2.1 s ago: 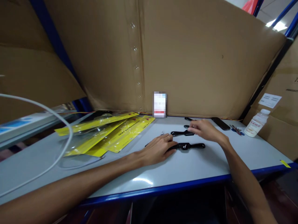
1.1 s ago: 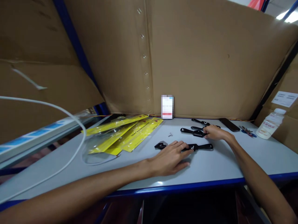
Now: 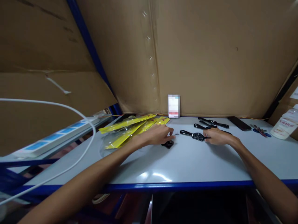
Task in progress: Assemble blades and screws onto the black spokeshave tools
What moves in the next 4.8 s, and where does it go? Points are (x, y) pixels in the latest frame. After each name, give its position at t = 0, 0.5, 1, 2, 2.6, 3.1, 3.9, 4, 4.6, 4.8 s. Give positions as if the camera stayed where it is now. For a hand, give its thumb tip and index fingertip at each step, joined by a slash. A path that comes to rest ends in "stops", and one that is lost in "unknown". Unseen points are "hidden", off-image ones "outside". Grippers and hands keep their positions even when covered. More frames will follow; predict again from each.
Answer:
flat steel blade: hidden (172, 149) (178, 144) (197, 131) (197, 134) (197, 136) (198, 132) (197, 134) stops
left hand: (173, 135)/(169, 137) (171, 150)/(169, 144) (180, 149)/(178, 145) (185, 143)/(189, 137) (187, 146)/(191, 136) (187, 146)/(192, 137) (188, 148)/(191, 137) stops
right hand: (208, 140)/(208, 141) (208, 140)/(206, 140) (205, 140)/(202, 138) (198, 129)/(199, 130) (199, 131)/(199, 128) (199, 135)/(196, 132) (197, 131)/(198, 129) (197, 132)/(197, 130) (196, 133)/(197, 132) (197, 134)/(198, 133)

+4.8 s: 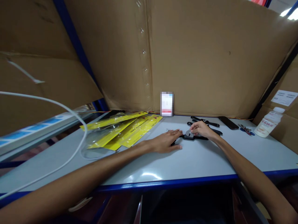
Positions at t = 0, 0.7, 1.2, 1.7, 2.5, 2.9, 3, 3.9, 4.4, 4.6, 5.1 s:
black cap plate: hidden hidden hidden (171, 140) (167, 127) (190, 132) (189, 133) (189, 136) stops
left hand: (181, 148)/(185, 135) (178, 138)/(179, 138) (178, 135)/(179, 135) (161, 118)/(167, 118) (159, 115)/(165, 115) (163, 131)/(171, 131) (164, 131)/(169, 131) (165, 131)/(167, 131) (162, 131)/(161, 133) (163, 132)/(161, 132) (177, 130)/(171, 132)
right hand: (190, 133)/(190, 131) (190, 134)/(189, 134) (189, 132)/(189, 133) (176, 136)/(172, 135) (165, 134)/(162, 131) (191, 130)/(192, 130) (190, 130)/(192, 130) (191, 129)/(193, 131) (191, 126)/(193, 129) (191, 123)/(193, 126) (177, 134)/(175, 133)

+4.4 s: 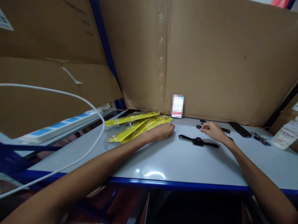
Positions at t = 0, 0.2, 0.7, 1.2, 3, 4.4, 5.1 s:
small silver screw: hidden hidden (184, 133) hidden hidden (197, 140) hidden
left hand: (172, 133)/(171, 134) (172, 133)/(171, 133) (187, 133)/(181, 134) (189, 140)/(193, 135) (188, 142)/(192, 142) stops
right hand: (200, 130)/(202, 133) (201, 127)/(203, 130) (187, 136)/(185, 135) (199, 127)/(200, 131) unknown

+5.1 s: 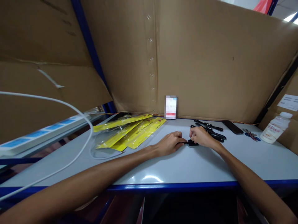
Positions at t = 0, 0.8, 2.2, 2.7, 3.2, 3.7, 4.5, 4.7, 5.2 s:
right hand: (194, 138)/(190, 139) (189, 138)/(194, 144) (194, 134)/(195, 137) (191, 138)/(194, 143) (192, 137)/(193, 142) (193, 142)/(192, 140) (189, 142)/(191, 141) (199, 127)/(201, 129) (213, 131)/(213, 130)

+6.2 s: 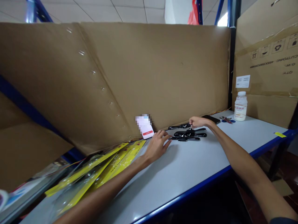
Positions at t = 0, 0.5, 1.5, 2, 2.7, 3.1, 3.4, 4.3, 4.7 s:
black spokeshave: (183, 138) (188, 135) hidden hidden hidden hidden hidden hidden hidden
black spokeshave: (186, 126) (172, 151) (169, 149) stops
left hand: (171, 140)/(172, 138) (169, 152)/(166, 158) (167, 153)/(170, 150) stops

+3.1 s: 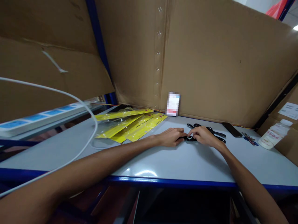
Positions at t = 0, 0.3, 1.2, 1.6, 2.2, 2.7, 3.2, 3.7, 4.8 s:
right hand: (196, 136)/(188, 137) (197, 135)/(188, 138) (199, 135)/(189, 138) (198, 135)/(188, 137) (190, 138)/(188, 139) (188, 137)/(188, 139) (190, 134)/(190, 136) (190, 136)/(188, 137) (193, 132)/(191, 131)

